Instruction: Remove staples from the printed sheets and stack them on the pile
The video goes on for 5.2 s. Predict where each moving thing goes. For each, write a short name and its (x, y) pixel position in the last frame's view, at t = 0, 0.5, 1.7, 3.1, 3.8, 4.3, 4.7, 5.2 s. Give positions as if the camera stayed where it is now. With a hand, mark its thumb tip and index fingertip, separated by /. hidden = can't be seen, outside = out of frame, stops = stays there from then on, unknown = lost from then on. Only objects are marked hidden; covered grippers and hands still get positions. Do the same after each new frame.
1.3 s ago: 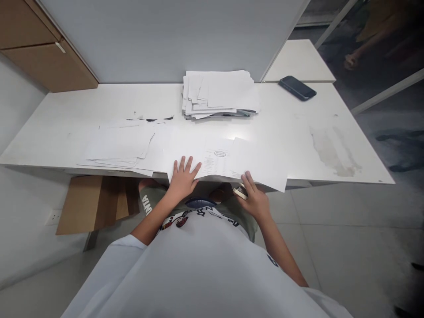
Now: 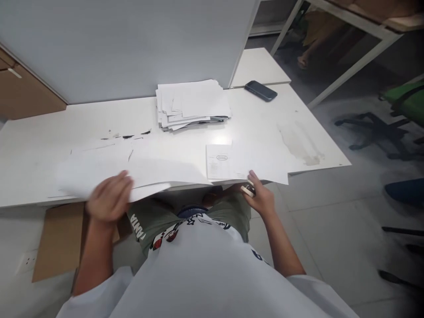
cream stapler: (248, 190) (241, 187) (223, 187) (218, 215) (209, 204) (207, 206) (210, 205) (212, 204)
white sheets with blank back: (245, 163) (224, 165) (198, 165) (197, 166) (200, 170) (201, 172) (202, 175) (203, 171)
white sheet with oval stamp: (113, 175) (97, 172) (92, 173) stops
left hand: (129, 194)/(132, 188) (112, 183)/(101, 168) (189, 186)/(197, 183) (197, 184)/(203, 170) (197, 187)/(205, 177) (197, 188)/(205, 178) (196, 191)/(205, 184) (194, 186)/(205, 177)
right hand: (244, 188)/(248, 174) (238, 186)/(248, 164) (221, 187)/(222, 165) (207, 203)/(208, 206) (204, 189)/(205, 195) (202, 193)/(205, 197) (206, 188)/(201, 194) (212, 187)/(205, 196)

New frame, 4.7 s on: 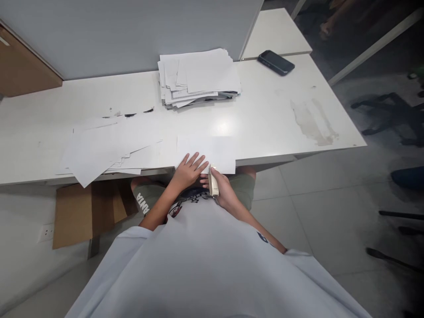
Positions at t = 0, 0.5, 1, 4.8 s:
cream stapler: (213, 182) (216, 180) (245, 156) hidden
white sheets with blank back: (205, 155) (207, 150) (148, 32) (193, 74)
left hand: (199, 171)/(209, 164) (198, 165)/(209, 156) (148, 22)/outside unknown
right hand: (210, 166)/(205, 173) (217, 163)/(209, 173) (259, 138)/(244, 143) unknown

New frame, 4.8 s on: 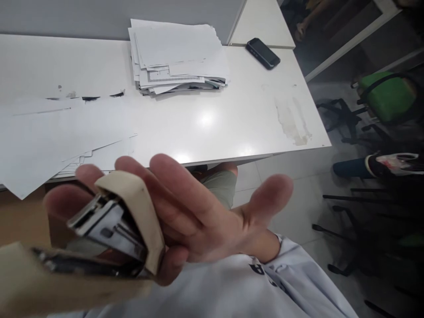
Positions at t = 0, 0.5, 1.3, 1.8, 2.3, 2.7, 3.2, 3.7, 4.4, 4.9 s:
cream stapler: hidden (145, 198) (185, 195) (166, 196) (170, 218) (174, 221) (176, 188) (163, 147) (170, 147) (172, 147)
white sheet with oval stamp: (36, 148) (36, 148) (36, 148) (36, 148) (36, 148) (36, 148) (36, 148) (38, 158) (38, 152) (41, 151)

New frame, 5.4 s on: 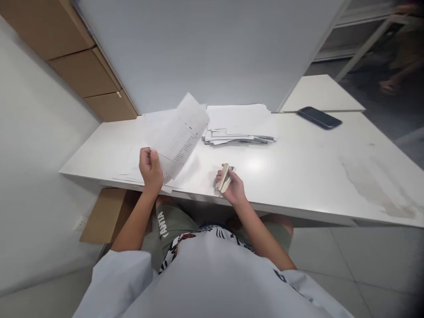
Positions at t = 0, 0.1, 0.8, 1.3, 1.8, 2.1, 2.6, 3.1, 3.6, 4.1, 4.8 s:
cream stapler: (225, 178) (230, 185) (270, 212) (273, 187) (220, 220) (214, 218) (220, 221) (234, 217) (249, 200) (293, 216) (243, 213)
white sheet with oval stamp: (159, 133) (168, 128) (213, 182) (183, 181) (188, 181) (189, 183) (198, 181) (212, 176) (238, 161) (236, 108) (239, 118)
white sheet with printed table: (182, 134) (202, 135) (235, 205) (233, 171) (228, 176) (228, 176) (228, 176) (228, 176) (228, 176) (228, 176) (212, 183)
left hand: (155, 148)/(156, 157) (163, 148)/(167, 158) (210, 192)/(209, 194) (160, 188)/(166, 185) (175, 191)/(174, 185) (182, 195)/(177, 188) (203, 204)/(195, 195) (216, 209)/(210, 202) (229, 176)/(225, 172) (245, 110)/(241, 113) (206, 203)/(218, 192)
right hand: (228, 170)/(225, 167) (234, 176)/(230, 173) (267, 199)/(259, 198) (266, 176)/(271, 176) (217, 207)/(211, 211) (210, 210)/(206, 210) (213, 212)/(211, 211) (229, 214)/(227, 205) (244, 194)/(244, 186) (299, 208)/(292, 203) (242, 202)/(235, 202)

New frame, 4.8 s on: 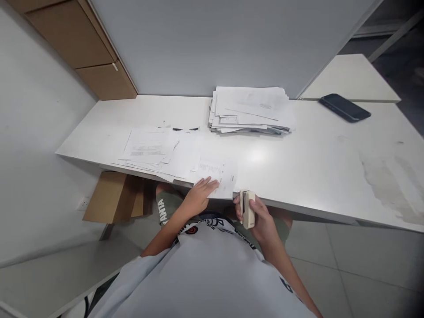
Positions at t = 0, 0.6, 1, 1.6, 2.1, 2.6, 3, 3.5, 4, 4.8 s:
cream stapler: (247, 208) (229, 205) (221, 207) (235, 206) (249, 210) (250, 210) (249, 211) (243, 209) (236, 212) (234, 212)
white sheet with printed table: (215, 175) (111, 129) (150, 147) (150, 144) (151, 146) (151, 145) (151, 145) (210, 165) (217, 173) (219, 176)
left hand: (207, 195)/(220, 184) (108, 164)/(106, 153) (170, 153)/(162, 145) (161, 148)/(160, 146) (164, 149)/(160, 148) (166, 148)/(160, 143) (161, 147)/(158, 145) (215, 190)/(217, 188) (219, 198)/(228, 187) (222, 201)/(228, 183)
right hand: (248, 198)/(240, 197) (234, 194)/(225, 192) (224, 196)/(216, 194) (239, 194)/(227, 194) (254, 201)/(244, 199) (255, 200)/(245, 198) (254, 201)/(244, 199) (244, 199)/(236, 198) (233, 201)/(227, 202) (230, 199)/(229, 203)

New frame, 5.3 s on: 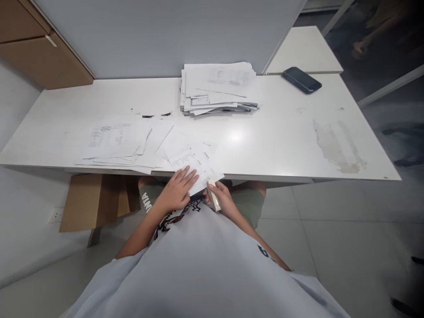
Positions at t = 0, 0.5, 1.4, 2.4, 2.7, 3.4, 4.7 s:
cream stapler: (213, 195) (217, 195) (230, 181) (225, 189) (219, 191) (208, 194) (219, 199)
white sheet with printed table: (195, 165) (196, 166) (191, 155) (192, 158) (194, 162) (184, 155) (208, 92)
left hand: (188, 193)/(199, 177) (182, 180)/(199, 170) (184, 174)/(192, 156) (183, 174)/(196, 162) (186, 180)/(197, 170) (182, 172)/(196, 168) (137, 137)/(123, 128)
right hand: (208, 184)/(208, 188) (212, 183)/(211, 189) (222, 169)/(220, 179) (220, 176)/(215, 184) (210, 180)/(209, 184) (199, 183)/(200, 189) (210, 192)/(214, 194)

